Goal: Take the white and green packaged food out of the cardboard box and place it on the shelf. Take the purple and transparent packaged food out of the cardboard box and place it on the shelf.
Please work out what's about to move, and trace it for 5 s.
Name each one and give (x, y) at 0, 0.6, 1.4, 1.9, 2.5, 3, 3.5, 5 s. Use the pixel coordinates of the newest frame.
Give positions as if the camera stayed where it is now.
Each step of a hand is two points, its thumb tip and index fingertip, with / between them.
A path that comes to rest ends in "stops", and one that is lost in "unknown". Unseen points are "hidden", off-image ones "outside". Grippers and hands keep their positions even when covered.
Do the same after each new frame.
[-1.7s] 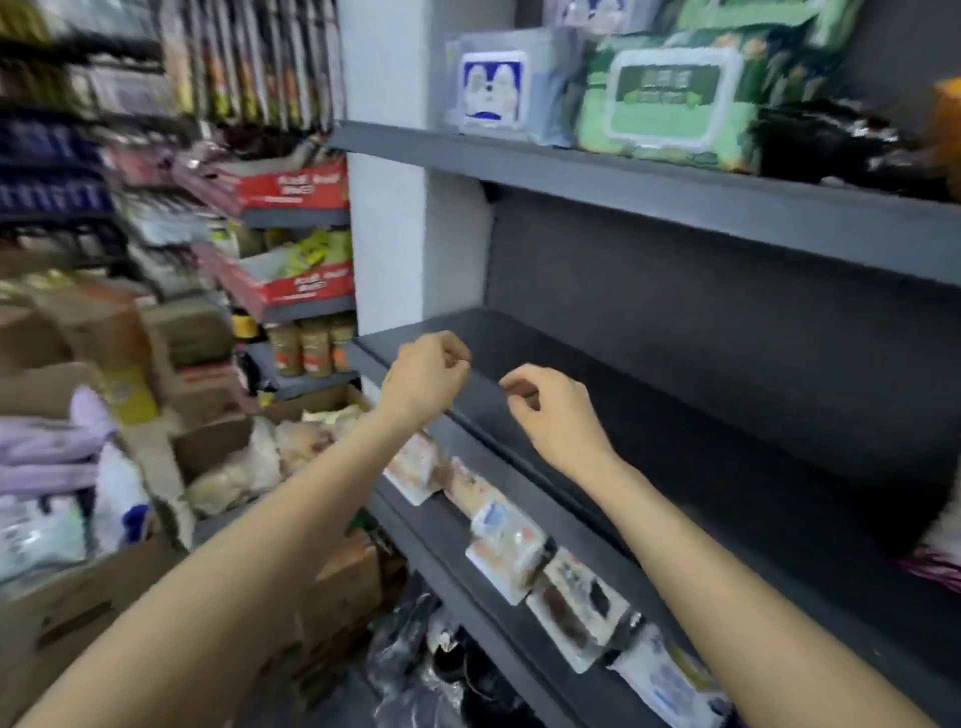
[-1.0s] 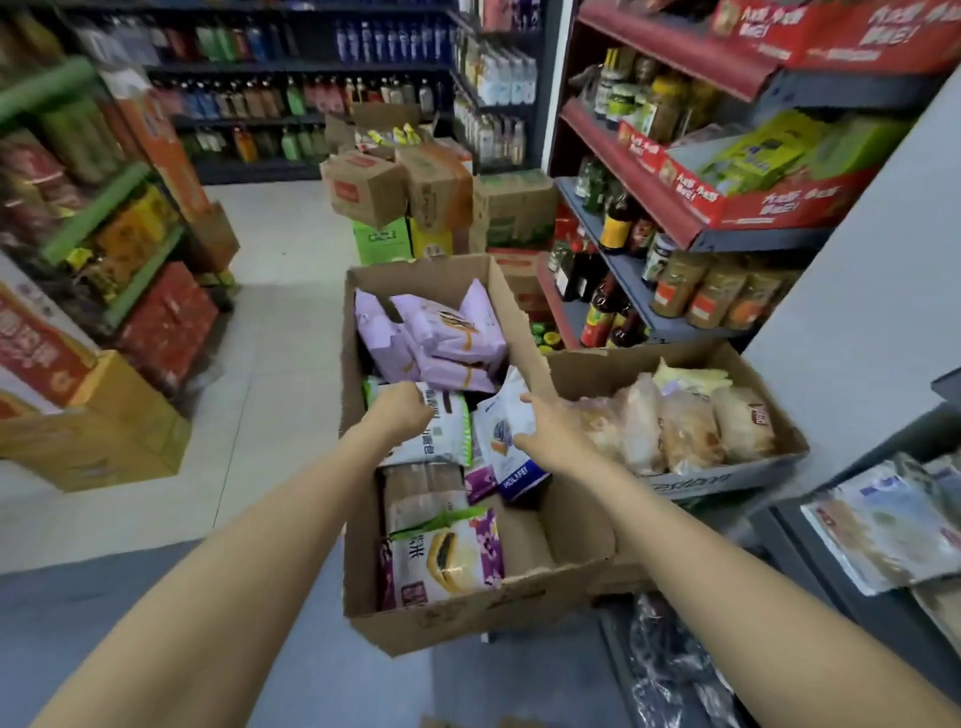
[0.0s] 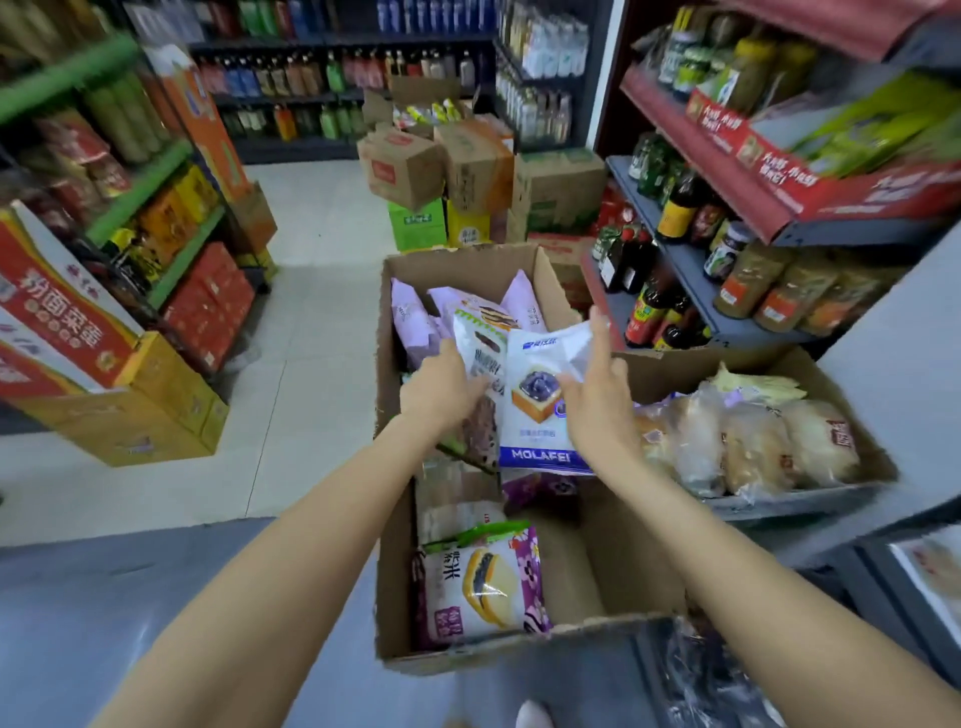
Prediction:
translucent bread packet with yellow print: (458, 503) hidden hidden hidden hidden hidden hidden (469, 486)
purple and white rice bread packet: (538, 488) hidden hidden hidden hidden hidden hidden (523, 453)

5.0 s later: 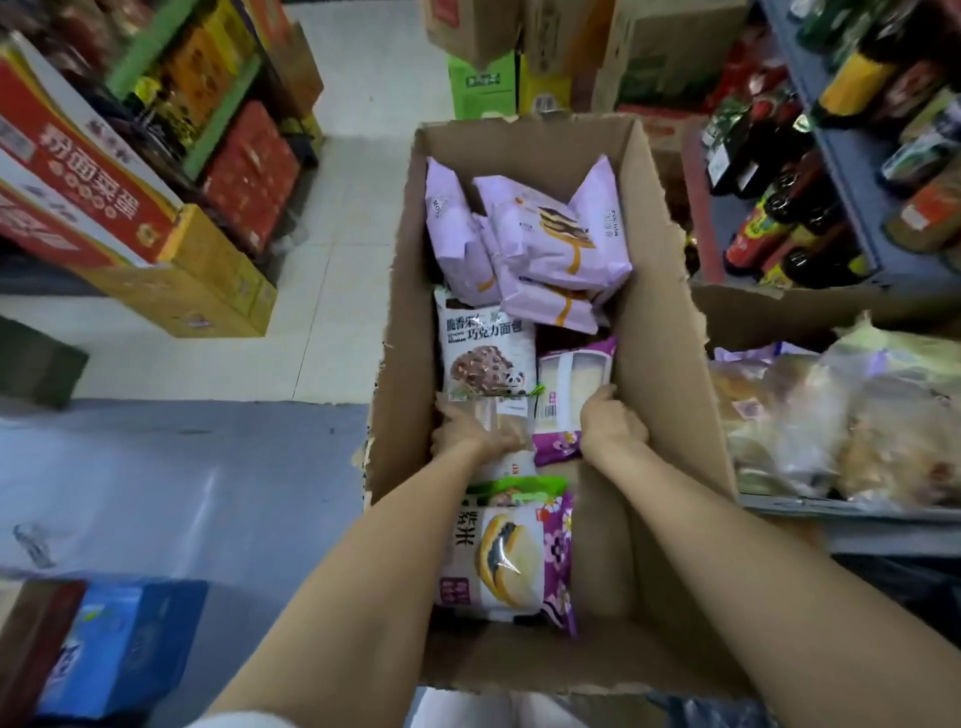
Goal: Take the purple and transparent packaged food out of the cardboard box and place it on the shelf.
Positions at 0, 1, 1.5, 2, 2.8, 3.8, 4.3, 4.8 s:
translucent bread packet with yellow print: (500, 435) (743, 312) hidden hidden hidden hidden hidden hidden
purple and white rice bread packet: (571, 399) outside hidden hidden hidden hidden hidden hidden
left hand: (532, 439)/(434, 406) (915, 351)/outside unknown

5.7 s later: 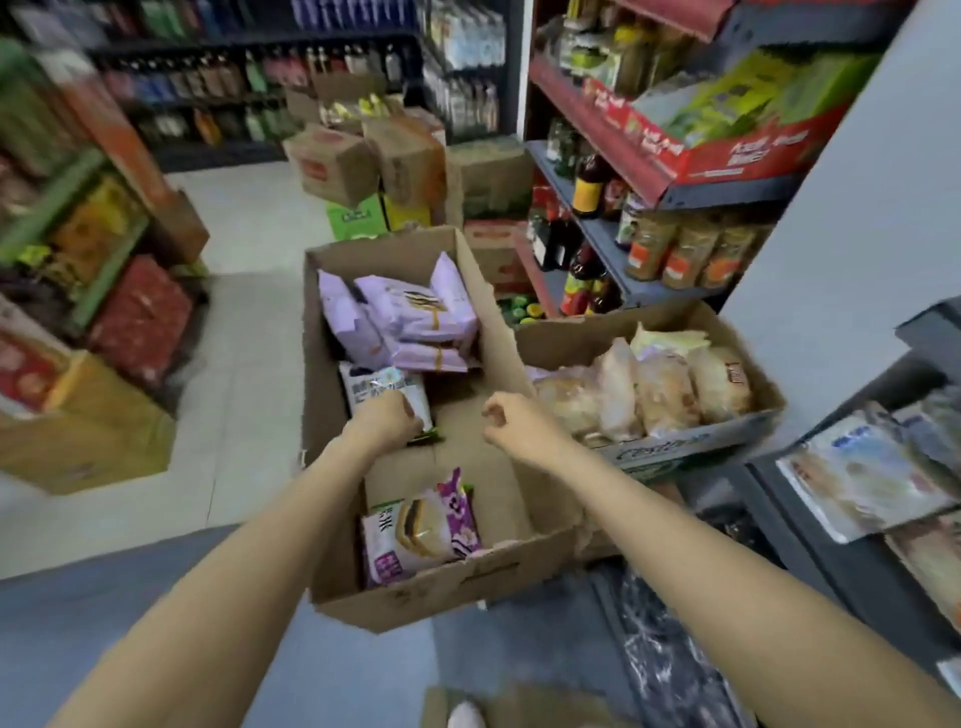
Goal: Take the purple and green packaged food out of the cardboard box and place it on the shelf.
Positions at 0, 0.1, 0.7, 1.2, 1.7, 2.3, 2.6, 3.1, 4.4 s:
purple and white rice bread packet: (420, 533) (420, 533) (415, 482) (406, 447) (390, 443) (401, 460) (396, 403) (451, 367) hidden
white and green chocolate bread packet: hidden hidden (433, 566) (421, 555) (416, 555) (473, 509) (463, 423) (470, 273) hidden
left hand: (415, 422)/(405, 437) (420, 465)/(404, 453) (433, 497)/(408, 465) (428, 456)/(380, 425) (416, 437)/(367, 425) (426, 450)/(372, 438) (420, 409)/(390, 376) (477, 382)/(487, 311) unknown
right hand: (485, 428)/(484, 414) (461, 450)/(470, 428) (460, 499)/(460, 499) (454, 516)/(455, 512) (425, 519)/(433, 514) (455, 455)/(458, 443) (467, 368)/(460, 359) (478, 283)/(455, 277) unknown

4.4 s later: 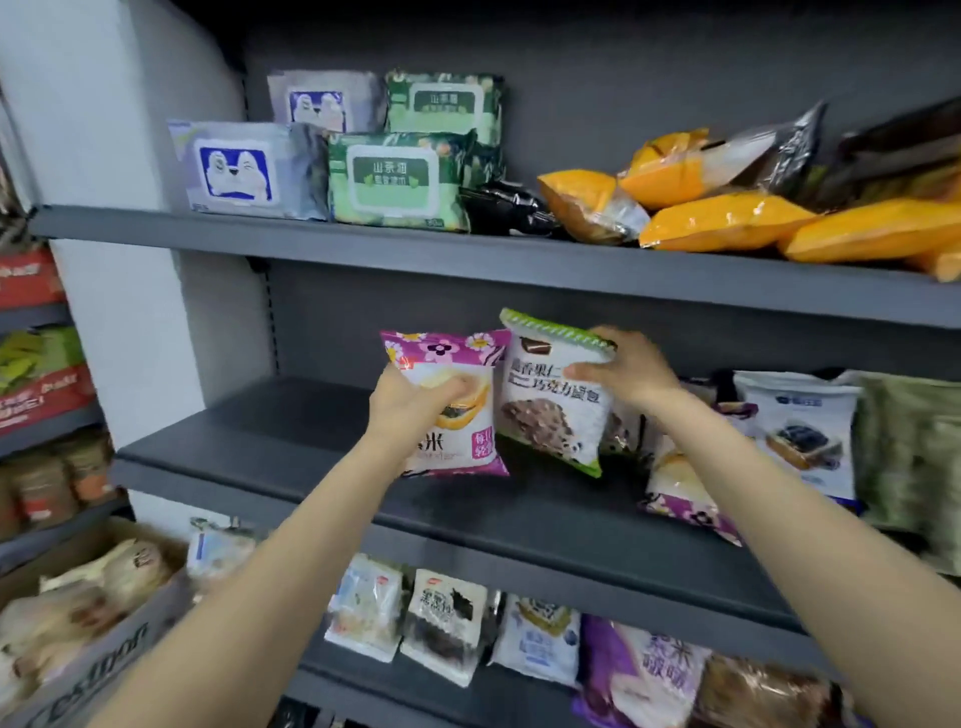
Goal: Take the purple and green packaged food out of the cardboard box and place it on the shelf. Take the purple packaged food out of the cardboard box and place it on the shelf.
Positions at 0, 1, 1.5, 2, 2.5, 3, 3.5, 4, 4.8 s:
purple and white rice bread packet: (447, 402) (641, 424) (706, 488) (708, 494) hidden hidden hidden hidden hidden
white and green chocolate bread packet: (554, 390) (588, 411) (604, 420) (601, 424) (575, 425) stops
left hand: (470, 379)/(452, 370) (694, 383)/(623, 381) (718, 492)/(686, 445) (638, 439)/(631, 422) (154, 497)/(162, 514) outside outside outside outside
right hand: (559, 370)/(585, 334) (700, 347)/(682, 359) (711, 483)/(751, 388) (674, 456)/(662, 395) (239, 499)/(218, 504) outside outside outside outside

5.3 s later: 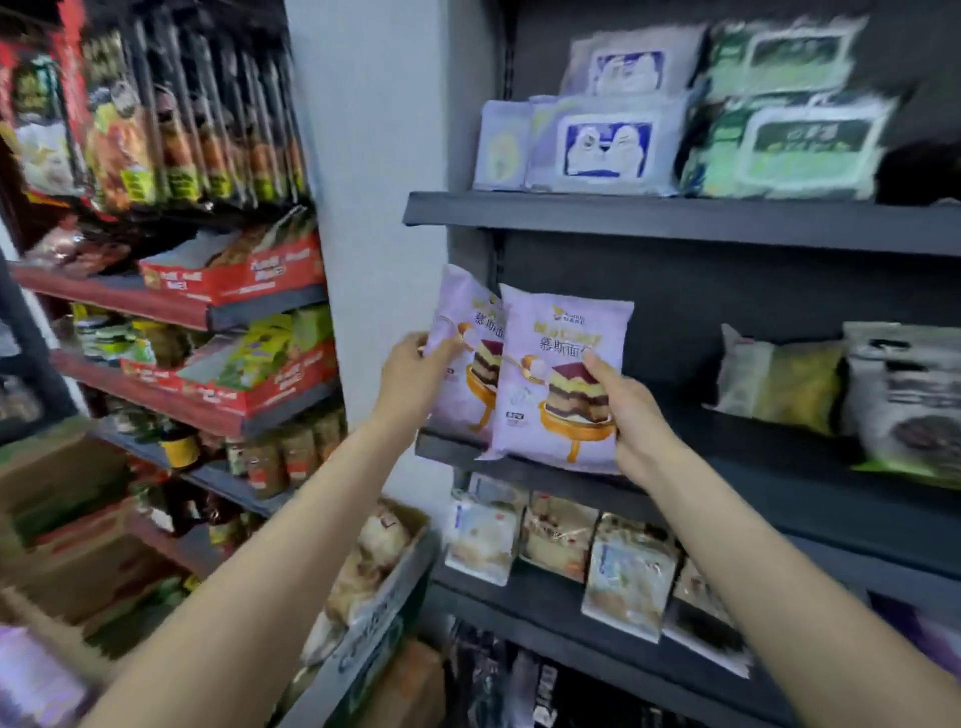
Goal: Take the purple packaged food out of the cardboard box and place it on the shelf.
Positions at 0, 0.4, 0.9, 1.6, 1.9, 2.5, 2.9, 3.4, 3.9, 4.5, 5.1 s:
lilac mousse bread packet: (468, 353) (622, 312) (655, 303) (699, 307) (705, 341) (748, 315) stops
lilac mousse bread packet: (560, 380) (685, 347) (686, 340) (699, 305) stops
lilac mousse bread packet: outside outside outside outside outside outside outside outside outside (63, 461) (543, 336)
lilac mousse bread packet: (30, 671) (30, 671) (30, 671) (30, 671) (30, 671) (30, 671) (30, 671) (22, 674) outside (210, 447) (657, 346)
left hand: (468, 337)/(459, 354) (580, 303)/(564, 317) (605, 304)/(597, 311) (636, 328)/(636, 322) (647, 357)/(644, 348) (580, 345)/(583, 338) (272, 423)/(277, 426) outside outside (103, 450)/(69, 474) (544, 328)/(523, 329)
right hand: (576, 355)/(558, 372) (694, 333)/(704, 329) (711, 340)/(743, 302) (677, 330)/(675, 326) (673, 368)/(704, 349) (618, 354)/(608, 335) (329, 430)/(311, 432) outside/(39, 694) outside/(11, 641) (167, 446)/(185, 435) (666, 351)/(676, 335)

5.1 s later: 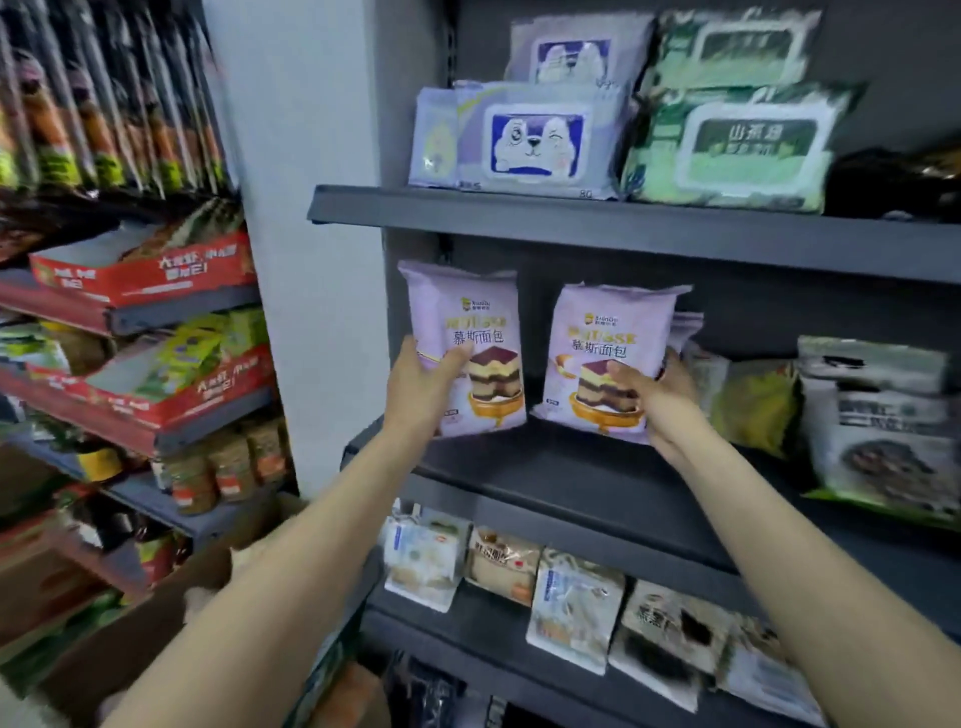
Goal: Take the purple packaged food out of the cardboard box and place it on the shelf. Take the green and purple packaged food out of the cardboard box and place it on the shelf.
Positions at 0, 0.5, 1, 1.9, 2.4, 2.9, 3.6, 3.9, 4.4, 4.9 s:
lilac mousse bread packet: (468, 351) (590, 385) (644, 412) (652, 408) stops
lilac mousse bread packet: (605, 360) (656, 403) (636, 364) (636, 364) hidden hidden hidden hidden hidden hidden
white-green chocolate bread packet bunched with a purple packet: outside outside outside outside outside outside outside outside (590, 478) (938, 459)
left hand: (472, 343)/(453, 342) (572, 382)/(578, 375) (621, 420)/(607, 401) (189, 486)/(198, 477) outside outside outside outside (578, 423)/(558, 394) (879, 346)/(811, 403)
right hand: (607, 369)/(620, 351) (652, 395)/(713, 388) (649, 433)/(693, 406) (227, 509)/(212, 499) outside outside outside (40, 457)/(98, 449) (627, 373)/(611, 368) (901, 462)/(890, 385)

